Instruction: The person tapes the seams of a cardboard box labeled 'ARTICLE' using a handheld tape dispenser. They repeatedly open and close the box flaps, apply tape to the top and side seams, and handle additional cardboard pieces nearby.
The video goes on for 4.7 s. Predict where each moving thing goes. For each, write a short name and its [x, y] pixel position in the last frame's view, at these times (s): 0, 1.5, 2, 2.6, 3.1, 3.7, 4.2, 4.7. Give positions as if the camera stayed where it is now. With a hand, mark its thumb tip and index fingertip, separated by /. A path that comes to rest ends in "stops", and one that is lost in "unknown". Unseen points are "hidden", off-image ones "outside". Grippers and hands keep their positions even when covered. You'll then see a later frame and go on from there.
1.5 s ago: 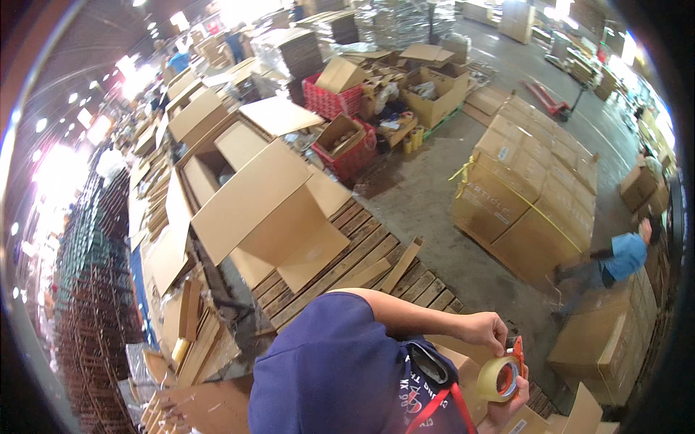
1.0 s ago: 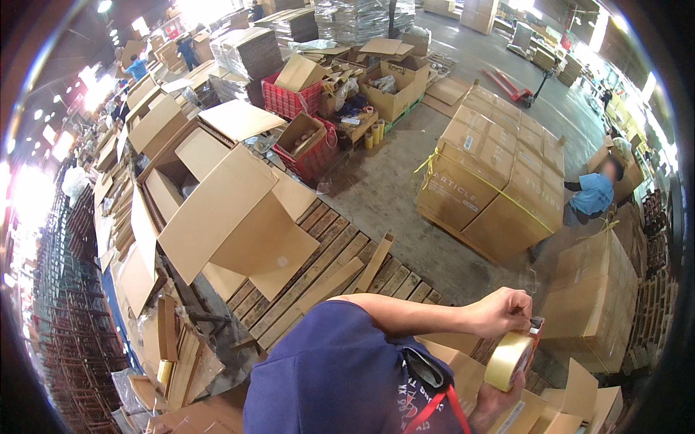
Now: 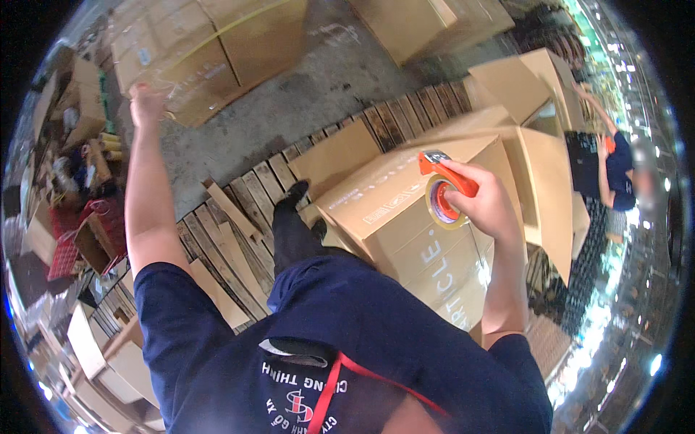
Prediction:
orange tape dispenser with tape roll: [447, 193] [509, 175] [494, 185] [472, 201] [459, 181] [427, 198] [333, 234] [289, 293]
ARTICLE cardboard box with stool: [429, 239] [429, 239] [429, 239] [429, 239] [429, 239] [429, 239] [429, 239] [453, 241]
left hand: [159, 67]/[160, 66] [459, 186]/[462, 143] [497, 144]/[493, 154] [494, 175]/[507, 172] [491, 135]/[497, 138] [511, 155]/[497, 141] [472, 197]/[481, 191] [382, 251]/[413, 250]
right hand: [449, 195]/[445, 163] [495, 170]/[490, 168] [491, 211]/[488, 197] [455, 203]/[476, 198] [440, 182]/[462, 177] [398, 195]/[424, 192] [333, 209]/[342, 212] [291, 299]/[297, 311]

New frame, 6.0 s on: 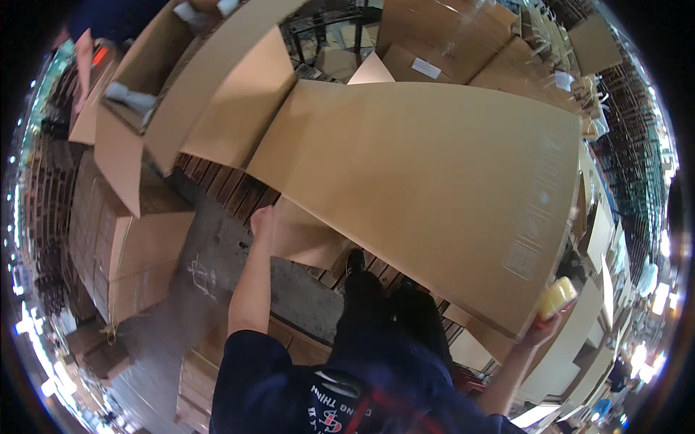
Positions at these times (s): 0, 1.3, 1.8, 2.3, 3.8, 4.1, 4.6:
orange tape dispenser with tape roll: [555, 302] [516, 319] [494, 295] [539, 294] outside outside [266, 11]
ARTICLE cardboard box with stool: [418, 190] [457, 195] [500, 155] [500, 181] [159, 36] stops
open cardboard box with stool and cardboard brace: [185, 87] [185, 87] [185, 87] [185, 87] [153, 71] [181, 59] [168, 88]
left hand: [270, 199]/[275, 205] [354, 134]/[344, 130] [628, 136]/[556, 75] [467, 261]/[472, 242] [181, 70]/[162, 75] [192, 82]/[169, 65] [153, 154]/[149, 148]
right hand: [559, 308]/[564, 284] [526, 320]/[528, 315] [506, 292]/[498, 282] [545, 295]/[542, 280] outside outside [245, 1]/[263, 2]

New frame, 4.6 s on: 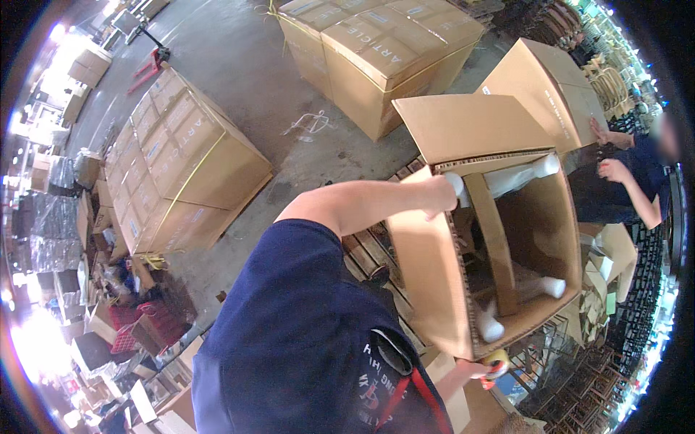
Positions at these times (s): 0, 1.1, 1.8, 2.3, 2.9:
orange tape dispenser with tape roll: [494, 368] [400, 88] [409, 164] [235, 143] [225, 363]
ARTICLE cardboard box with stool: [467, 407] [467, 407] [467, 407] [467, 407] outside
open cardboard box with stool and cardboard brace: [494, 239] [268, 121] [256, 176] stops
left hand: [424, 222]/[436, 211] [248, 185]/[242, 182] [321, 270]/[317, 277] [362, 320]/[367, 320] [277, 337]/[281, 331]
right hand: [512, 362]/[510, 361] [398, 90]/[391, 94] [400, 163]/[405, 170] [235, 148]/[243, 153] [221, 363]/[231, 366]

